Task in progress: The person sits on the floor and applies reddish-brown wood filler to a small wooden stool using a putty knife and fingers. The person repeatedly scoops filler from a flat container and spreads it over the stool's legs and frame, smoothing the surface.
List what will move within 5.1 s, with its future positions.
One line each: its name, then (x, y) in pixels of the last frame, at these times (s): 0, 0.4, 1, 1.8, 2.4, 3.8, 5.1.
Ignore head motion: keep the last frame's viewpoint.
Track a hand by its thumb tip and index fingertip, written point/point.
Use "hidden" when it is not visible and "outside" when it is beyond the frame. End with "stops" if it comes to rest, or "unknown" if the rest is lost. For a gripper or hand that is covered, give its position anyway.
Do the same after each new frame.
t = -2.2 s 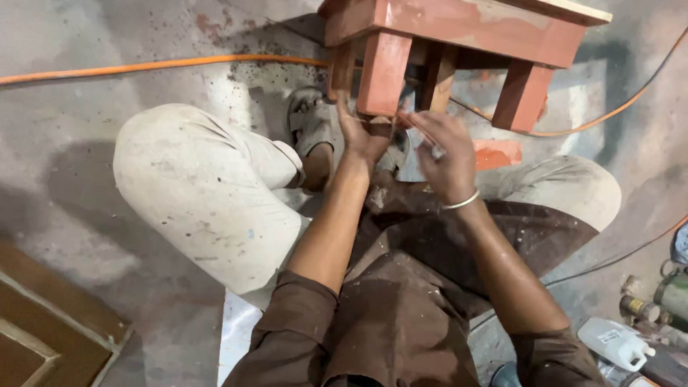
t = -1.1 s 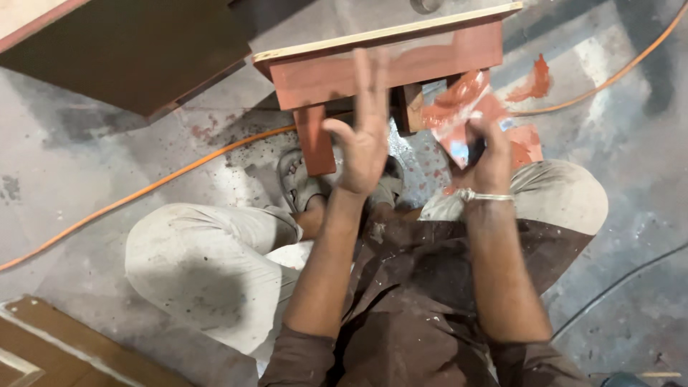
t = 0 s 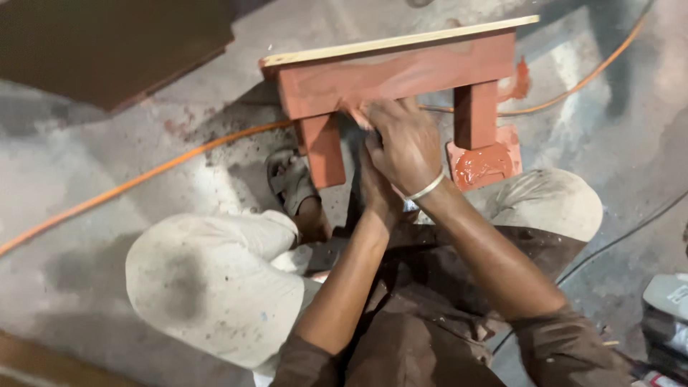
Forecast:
flat metal putty scraper: (360, 114) (356, 89) (332, 82) (480, 163) (470, 163) (425, 88) (419, 144)
left hand: (362, 141)/(393, 132) (376, 146)/(402, 135) (374, 143)/(395, 136) (451, 164)/(447, 172) (452, 149)/(468, 142) (401, 83)/(405, 79) (398, 125)/(425, 109)
right hand: (384, 129)/(378, 101) (380, 118)/(353, 81) (336, 98)/(336, 75) (537, 176)/(549, 143) (542, 197)/(529, 171) (500, 68)/(509, 41) (486, 154)/(467, 122)

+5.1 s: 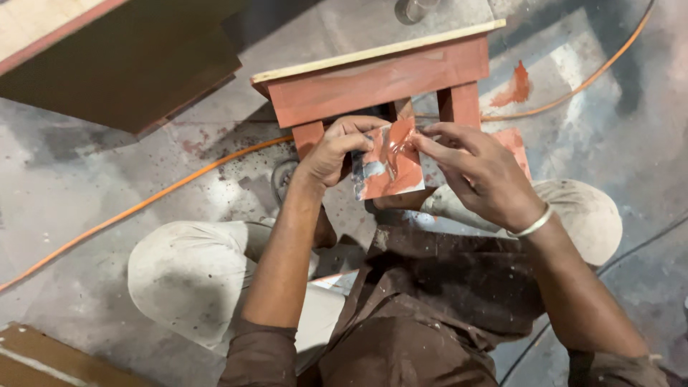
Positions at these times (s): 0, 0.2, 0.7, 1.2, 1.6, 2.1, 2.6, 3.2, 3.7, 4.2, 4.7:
flat metal putty scraper: (389, 160) (389, 144) (356, 99) (325, 90) (283, 115) (362, 170) (356, 169) (279, 119) (197, 123) (197, 120) (302, 174)
left hand: (368, 144)/(393, 128) (370, 128)/(388, 114) (331, 100)/(341, 81) (301, 97)/(311, 72) (268, 123)/(271, 113) (336, 161)/(349, 140) (333, 157)/(349, 139) (249, 130)/(253, 113) (177, 146)/(174, 124) (176, 144)/(176, 124) (274, 160)/(292, 134)
right hand: (445, 167)/(418, 140) (441, 168)/(414, 142) (457, 80)/(461, 53) (468, 73)/(469, 57) (329, 110)/(345, 74) (420, 148)/(372, 143) (406, 171)/(378, 139) (363, 107)/(358, 76) (245, 106)/(282, 62) (262, 103)/(273, 63) (355, 155)/(304, 141)

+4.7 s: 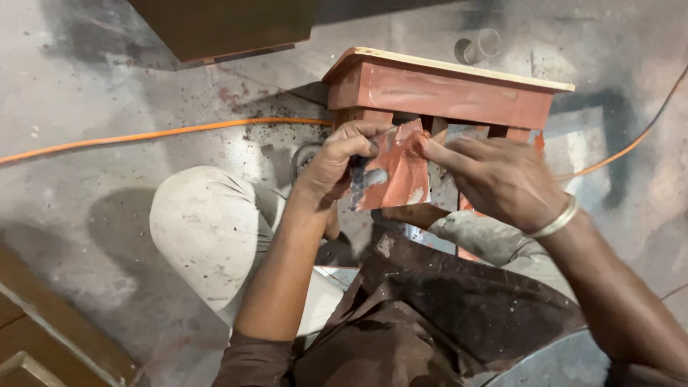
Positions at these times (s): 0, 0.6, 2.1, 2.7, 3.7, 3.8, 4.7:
flat metal putty scraper: (392, 168) (398, 186) (329, 107) (411, 167) (468, 225) (468, 218) (477, 168)
left hand: (372, 146)/(396, 128) (383, 163)/(402, 153) (305, 113)/(314, 91) (388, 151)/(398, 139) (459, 202)/(474, 199) (462, 194)/(474, 192) (458, 156)/(467, 159)
right hand: (454, 166)/(421, 139) (457, 187)/(438, 162) (416, 105)/(390, 71) (562, 147)/(561, 109) (519, 252)/(514, 219) (508, 251)/(504, 220) (488, 155)/(513, 140)

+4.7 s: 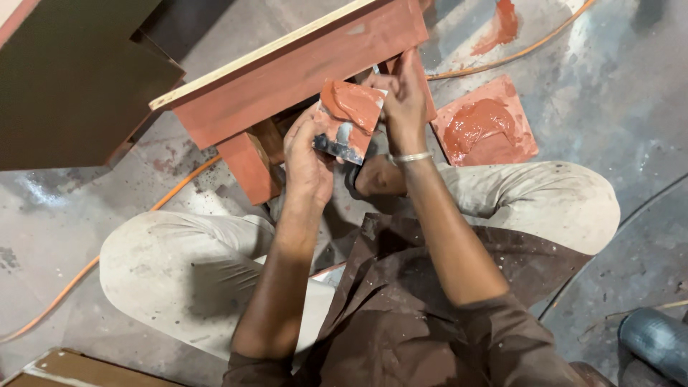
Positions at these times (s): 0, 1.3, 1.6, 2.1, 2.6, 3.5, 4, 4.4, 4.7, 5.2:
flat metal putty scraper: (348, 120) (350, 124) (335, 109) (333, 114) (331, 116) (330, 112) (308, 110) (291, 110) (257, 112) (205, 123)
left hand: (320, 120)/(329, 118) (321, 116)/(334, 110) (302, 104)/(314, 101) (301, 110)/(311, 102) (305, 112)/(308, 111) (294, 104)/(306, 99) (277, 114)/(286, 96) (259, 116)/(263, 115) (225, 121)/(230, 103) (183, 138)/(186, 127)
right hand: (384, 82)/(410, 43) (409, 173)/(367, 145) (421, 31)/outside (409, 26)/outside (403, 16)/outside outside (366, 54)/outside (371, 15)/outside (311, 38)/outside (338, 30)/outside

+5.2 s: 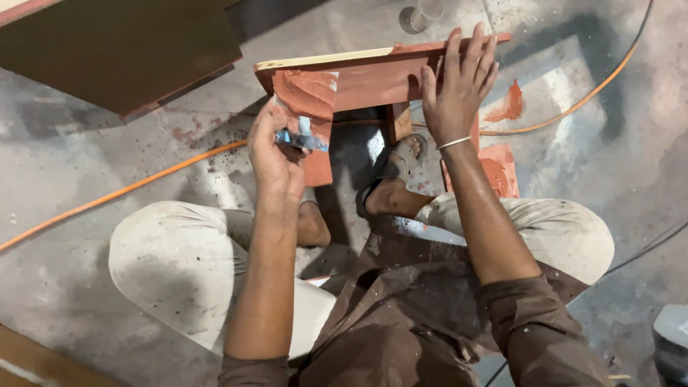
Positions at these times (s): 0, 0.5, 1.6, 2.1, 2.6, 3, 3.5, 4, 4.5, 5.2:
flat metal putty scraper: (304, 110) (251, 103) (199, 114) (289, 157) (206, 106) (215, 110) (221, 109) (272, 111) (251, 113) (288, 138)
left hand: (278, 117)/(287, 108) (230, 114)/(232, 95) (179, 127)/(184, 110) (259, 147)/(279, 128) (184, 126)/(184, 114) (189, 130)/(185, 103) (195, 126)/(196, 103) (242, 113)/(248, 110) (225, 117)/(230, 108) (259, 136)/(276, 112)
right hand: (422, 74)/(454, 33) (342, 79)/(355, 32) (263, 111)/(245, 69) (353, 110)/(300, 115) (311, 83)/(275, 58) (306, 54)/(287, 48) (310, 62)/(282, 54) (333, 97)/(291, 103) (317, 96)/(282, 67) (359, 105)/(329, 59)

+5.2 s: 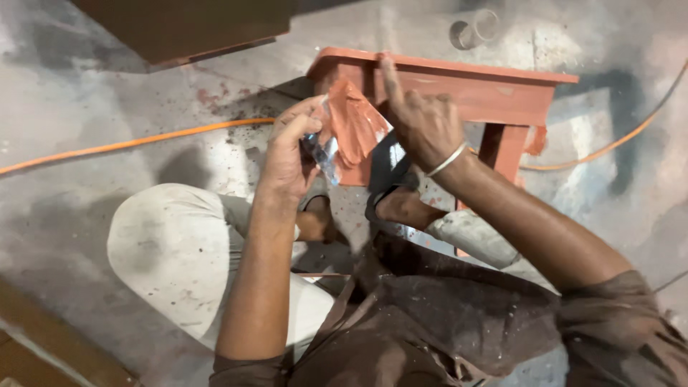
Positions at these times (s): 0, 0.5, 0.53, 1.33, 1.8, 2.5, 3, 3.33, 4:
flat metal putty scraper: (346, 129) (425, 169) (433, 176) (481, 247) (473, 221) (536, 260) (563, 283) (557, 298) (589, 277)
left hand: (318, 121)/(339, 101) (402, 152)/(413, 147) (411, 157)/(423, 152) (480, 218)/(494, 216) (465, 198)/(478, 197) (532, 235)/(557, 225) (561, 253)/(592, 243) (554, 268)/(578, 258) (567, 258)/(583, 243)
right hand: (410, 112)/(396, 60) (581, 123)/(606, 78) (573, 131)/(594, 85) (533, 259)/(521, 220) (491, 269)/(472, 234) (569, 289)/(587, 248) (565, 335)/(630, 272) (567, 332)/(640, 264) (664, 304)/(668, 271)

